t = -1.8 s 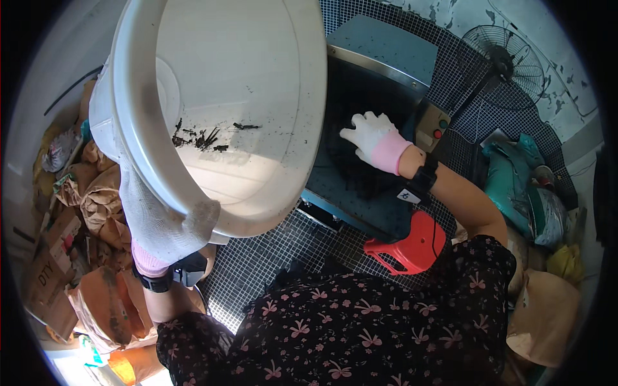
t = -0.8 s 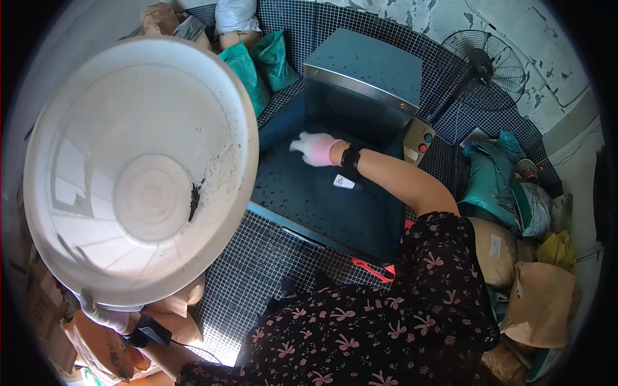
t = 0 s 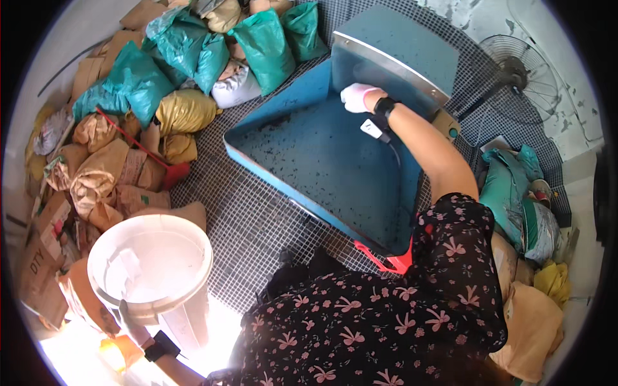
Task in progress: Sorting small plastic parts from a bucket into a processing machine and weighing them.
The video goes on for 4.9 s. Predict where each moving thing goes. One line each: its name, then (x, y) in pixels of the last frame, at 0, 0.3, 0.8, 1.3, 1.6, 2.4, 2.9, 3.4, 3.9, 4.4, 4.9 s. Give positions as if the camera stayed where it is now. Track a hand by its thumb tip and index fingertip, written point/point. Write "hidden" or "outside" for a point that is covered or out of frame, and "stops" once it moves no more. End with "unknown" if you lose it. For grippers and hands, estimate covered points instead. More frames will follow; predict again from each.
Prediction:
white plastic bucket: (154, 275) (162, 268) (215, 239) (236, 244) (235, 247) (231, 255) (231, 245) (233, 249) (240, 242) (221, 216) (219, 210)
left hand: (118, 302)/(117, 295) (122, 306)/(124, 300) (189, 273)/(177, 264) (214, 264)/(200, 257) (209, 272)/(199, 269) (198, 277)/(188, 279) (202, 255)/(186, 255) (196, 269)/(189, 266) (217, 266)/(209, 259) (195, 260)/(187, 255) (191, 259)/(180, 253)
right hand: (351, 104)/(353, 104) (355, 94)/(350, 88) (359, 206)/(357, 203) (340, 240)/(341, 239) (316, 222)/(317, 220) (307, 219)/(307, 216) (304, 219)/(303, 218) (312, 220)/(311, 220) (313, 199)/(310, 198) (353, 77)/(350, 77) (359, 58)/(360, 57)

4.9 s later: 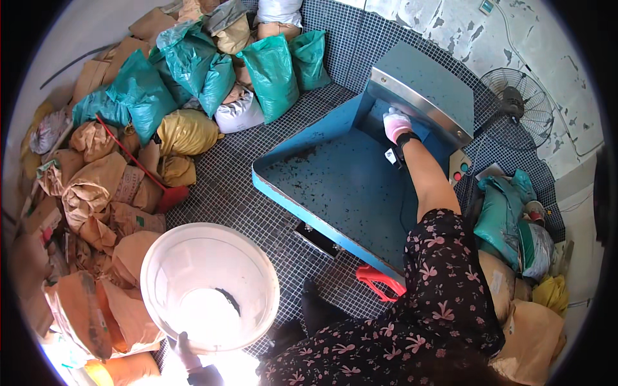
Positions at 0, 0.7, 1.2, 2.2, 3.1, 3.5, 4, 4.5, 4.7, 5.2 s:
white plastic bucket: (210, 288) (220, 281) (313, 334) (456, 311) (460, 258) (460, 265) (459, 269) (452, 275) stops
left hand: (181, 334)/(171, 323) (181, 304)/(179, 291) (258, 354)/(264, 335) (411, 328)/(419, 307) (387, 294)/(392, 284) (230, 306)/(230, 305) (243, 335)/(244, 331) (246, 333)/(245, 326) (236, 327)/(236, 321) (205, 313)/(207, 307)
right hand: (386, 119)/(388, 117) (411, 332)/(415, 326) outside (440, 372)/(439, 363) (459, 304)/(464, 302) (454, 310)/(464, 305) (459, 315)/(459, 307) (395, 354)/(391, 355) (378, 376)/(374, 377) outside

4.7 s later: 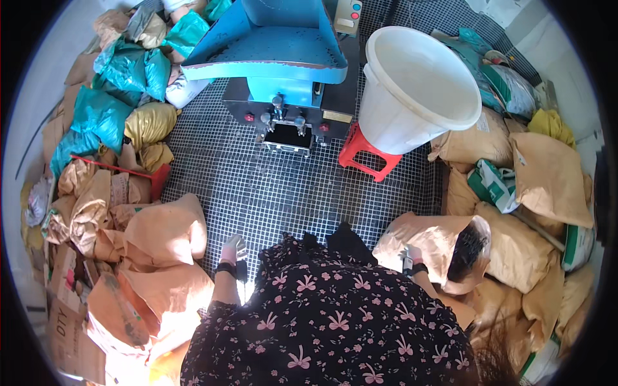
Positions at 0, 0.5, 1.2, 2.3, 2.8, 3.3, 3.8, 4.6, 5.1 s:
left hand: (238, 235)/(239, 233) (209, 240)/(211, 238) (211, 291)/(213, 287) (309, 377)/(303, 367) (308, 304)/(305, 291) (401, 359)/(405, 349) (401, 376)/(403, 368) (416, 353)/(413, 345) (410, 346)/(406, 343)
right hand: (406, 244)/(403, 246) (356, 273)/(359, 273) (350, 339)/(353, 340) (337, 381)/(334, 379) outside outside outside outside outside

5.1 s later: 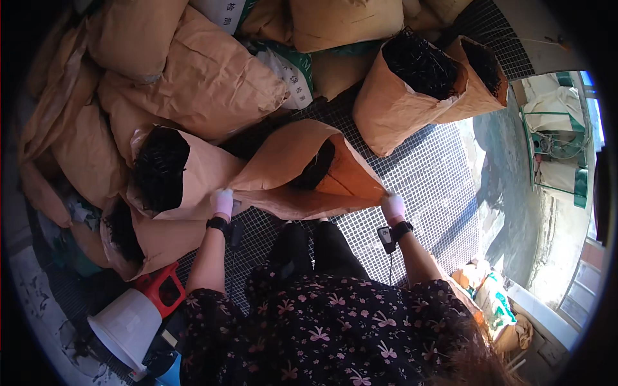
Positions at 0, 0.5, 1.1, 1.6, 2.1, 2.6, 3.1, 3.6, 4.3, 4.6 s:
partly filled brown paper sack: (309, 172) (314, 156) (314, 159) (297, 184) (273, 186) hidden hidden hidden hidden hidden
left hand: (230, 186)/(232, 191) (239, 159)/(236, 172) (237, 266)/(244, 269) (302, 321)/(305, 318) (305, 340)/(307, 336) (335, 335)/(337, 329) (305, 349)/(307, 343) outside outside outside
right hand: (385, 195)/(383, 196) (390, 174)/(390, 177) (357, 149)/(360, 141) (245, 219)/(243, 215) (237, 255)/(239, 251) (217, 279)/(213, 276) (177, 310)/(175, 308) outside outside outside

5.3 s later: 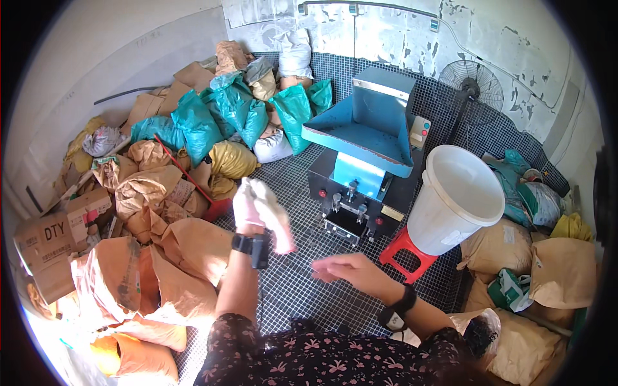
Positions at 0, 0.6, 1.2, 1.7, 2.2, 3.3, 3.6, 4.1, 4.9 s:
white work glove with pink cuff: (273, 217) (287, 265) (267, 277) (262, 280) (294, 255) (321, 253) (324, 268) (319, 280) hidden
left hand: (250, 182)/(257, 186) (272, 227)/(279, 234) (248, 243)/(256, 250) (248, 243)/(256, 250) (263, 218)/(273, 223) (329, 273)/(324, 261) (326, 278)/(329, 273) (322, 273)/(326, 275) (334, 283)/(333, 286)
right hand: (347, 247)/(340, 233) (466, 333)/(482, 304) unknown

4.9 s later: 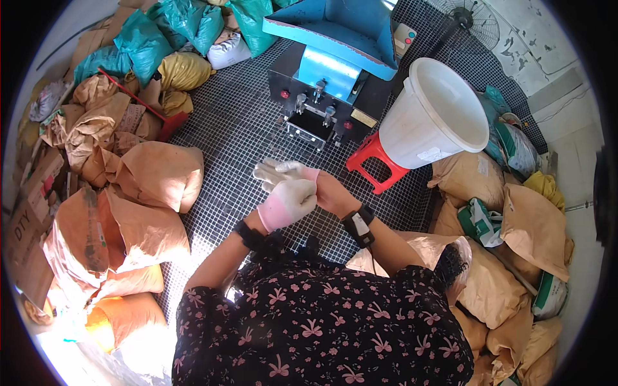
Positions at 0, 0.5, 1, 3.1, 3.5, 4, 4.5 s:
left hand: (312, 196)/(310, 199) (321, 207)/(316, 208) (314, 193)/(309, 191) (199, 231)/(200, 233) (199, 257)/(201, 258) (202, 241)/(203, 241) (206, 242)/(207, 243)
right hand: (298, 173)/(282, 163) (297, 153)/(278, 162) (294, 156)/(291, 155) (374, 242)/(376, 243) (372, 255)/(372, 259) (362, 234)/(363, 237) (364, 249)/(364, 247)

